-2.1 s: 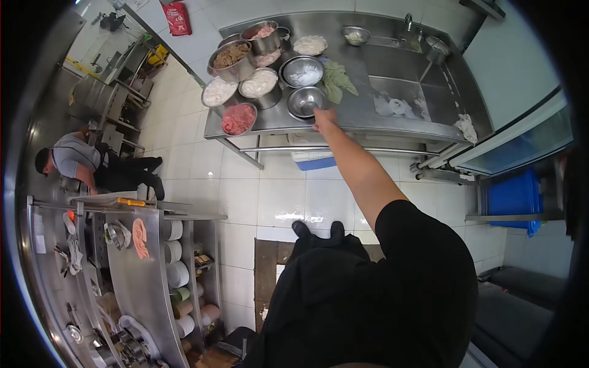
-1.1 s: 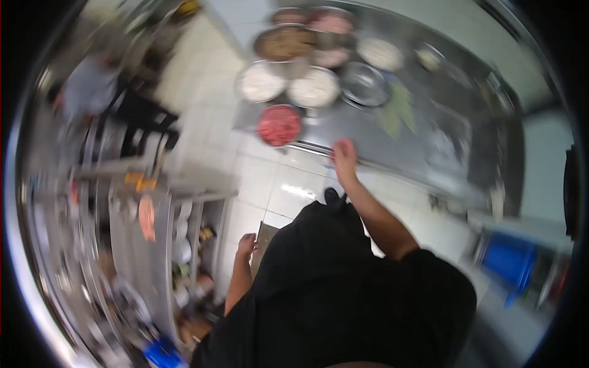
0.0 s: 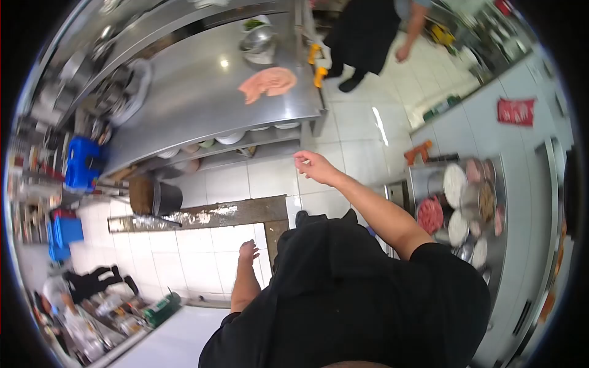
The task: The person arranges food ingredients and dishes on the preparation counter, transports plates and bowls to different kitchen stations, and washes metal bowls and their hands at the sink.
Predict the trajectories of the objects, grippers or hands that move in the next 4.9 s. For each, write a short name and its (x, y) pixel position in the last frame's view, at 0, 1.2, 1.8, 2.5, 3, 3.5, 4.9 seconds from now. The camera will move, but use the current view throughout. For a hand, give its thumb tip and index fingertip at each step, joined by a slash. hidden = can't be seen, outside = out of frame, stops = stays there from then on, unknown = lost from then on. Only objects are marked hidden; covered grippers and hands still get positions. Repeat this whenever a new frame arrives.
perforated steel colander bowl: (259, 40) (254, 38) (186, 132) (155, 248) (158, 274) (216, 302) (190, 311)
white dish of green vegetables: (254, 24) (254, 24) (254, 24) (191, 73) (122, 152) (91, 271) (103, 337)
left hand: (253, 240)/(253, 241) (228, 225)/(231, 228) (183, 141)/(189, 140) (159, 257)/(163, 254) (160, 285)/(163, 284) (208, 307)/(213, 304) (174, 313)/(181, 315)
right hand: (297, 164)/(295, 157) (245, 42)/(252, 53) (197, 108)/(197, 112) (195, 80)/(191, 82) (134, 152)/(134, 155) (106, 257)/(107, 259) (111, 332)/(113, 333)

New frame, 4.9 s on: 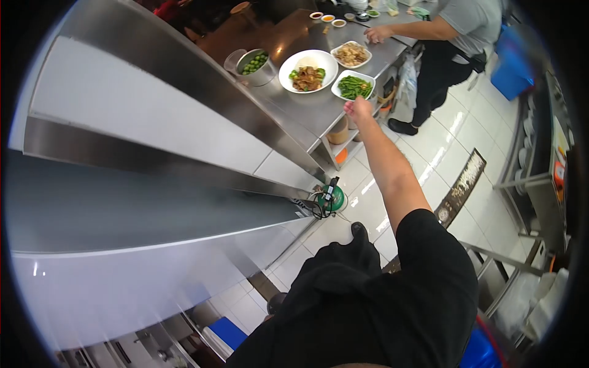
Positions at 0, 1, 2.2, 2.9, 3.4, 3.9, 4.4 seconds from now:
perforated steel colander bowl: (277, 303) (283, 329) (270, 356) outside outside (176, 361) (173, 356)
left hand: (280, 310)/(276, 306) (284, 335)/(273, 339) (275, 353)/(281, 353) outside outside (178, 364)/(181, 364) outside
right hand: (357, 97)/(352, 97) (314, 248)/(318, 248) (201, 317)/(203, 315) (168, 324)/(169, 324) (150, 330)/(152, 332) (160, 352)/(162, 352) outside

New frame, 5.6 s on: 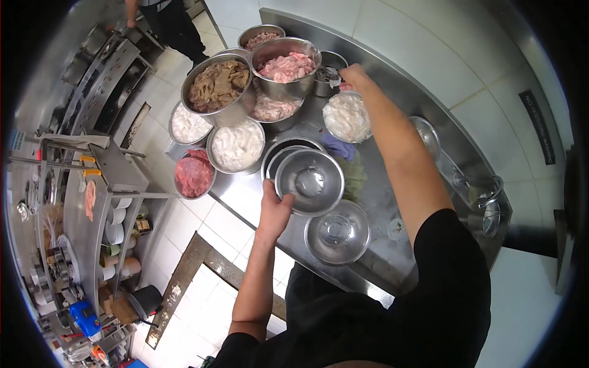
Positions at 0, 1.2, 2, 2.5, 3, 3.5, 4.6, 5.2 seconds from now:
small steel bowl: (310, 181) (422, 178) (421, 186) (440, 179) (387, 126) (338, 69) (338, 114) hidden
deep steel pot: (328, 74) (457, 150) (453, 145) (468, 148) (450, 205) (408, 228) stops
left hand: (289, 195)/(283, 184) (411, 181)/(409, 160) (407, 192)/(407, 176) (427, 183)/(426, 165) (367, 125)/(378, 121) (330, 75)/(329, 70) (249, 324)/(252, 327) (261, 350)/(263, 348)
right hand: (338, 72)/(337, 75) (475, 169)/(476, 181) (463, 174)/(461, 172) (485, 179)/(486, 186) (446, 223)/(447, 220) (409, 237)/(405, 236) (367, 220)/(368, 209) (246, 336)/(239, 330)

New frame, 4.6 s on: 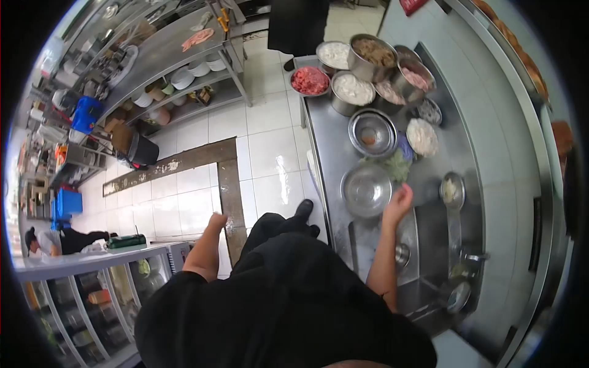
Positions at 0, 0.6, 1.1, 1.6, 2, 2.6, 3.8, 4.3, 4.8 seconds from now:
left hand: (225, 217)/(223, 222) (208, 249)/(210, 250) (207, 279)/(210, 281) (191, 273)/(195, 273) (199, 259)/(199, 259) (197, 245)/(201, 247) (209, 234)/(215, 235) (226, 254)/(230, 250) (303, 285)/(309, 284)
right hand: (398, 188)/(403, 182) (239, 200)/(237, 193) (213, 195)/(217, 192) (216, 182)/(220, 182) (176, 169)/(178, 168) (176, 172)/(178, 172) (177, 171)/(180, 169) (178, 182)/(180, 178) (210, 276)/(210, 274)

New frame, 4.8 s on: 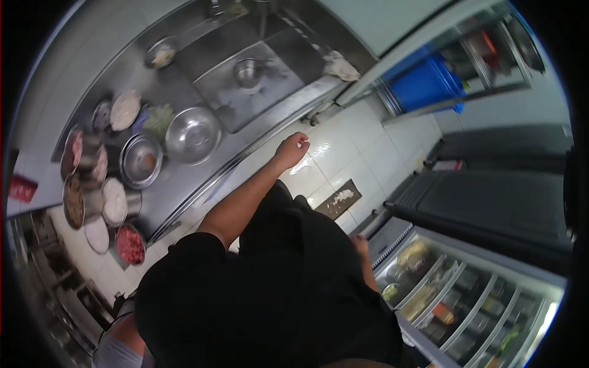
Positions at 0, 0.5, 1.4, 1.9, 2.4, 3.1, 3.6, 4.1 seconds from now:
deep steel pot: (248, 73) (248, 73) (248, 73) (248, 73) (248, 73) (249, 76) (220, 61) (230, 38)
left hand: (309, 143)/(306, 139) (245, 139)/(240, 133) (238, 98)/(230, 100) (233, 97)/(229, 100) (162, 113)/(158, 113) (214, 76)/(211, 75) (227, 65)/(220, 75) (217, 36)/(211, 35)
right hand: (353, 233)/(352, 233) (327, 151)/(325, 148) (237, 17)/(240, 7) (218, 35)/(219, 19) (208, 44)/(212, 42) (252, 64)/(253, 61) (231, 59)/(232, 63) (235, 24)/(234, 21)

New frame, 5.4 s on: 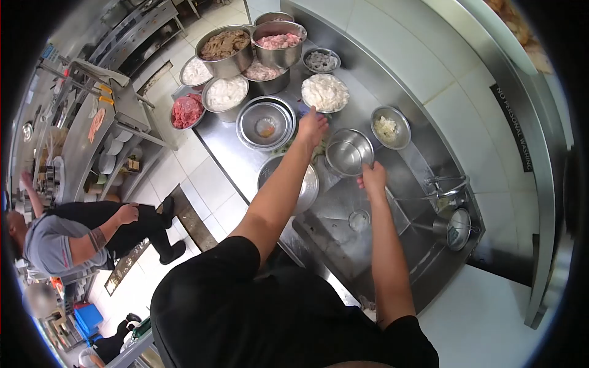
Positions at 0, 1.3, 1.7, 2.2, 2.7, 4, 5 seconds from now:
shallow steel bowl for white food: (325, 94) (360, 99) (358, 127) (357, 135) (357, 139) (360, 124) (373, 197)
left hand: (312, 107)/(317, 111) (341, 108)/(338, 91) (338, 134)/(341, 111) (332, 137)/(338, 113) (333, 137)/(339, 115) (338, 130)/(342, 108) (362, 203)/(360, 202)
right hand: (364, 164)/(364, 167) (359, 114)/(395, 102) (347, 135)/(369, 119) (348, 147)/(364, 138) (354, 157)/(370, 150) (361, 146)/(361, 133) (402, 195)/(402, 195)

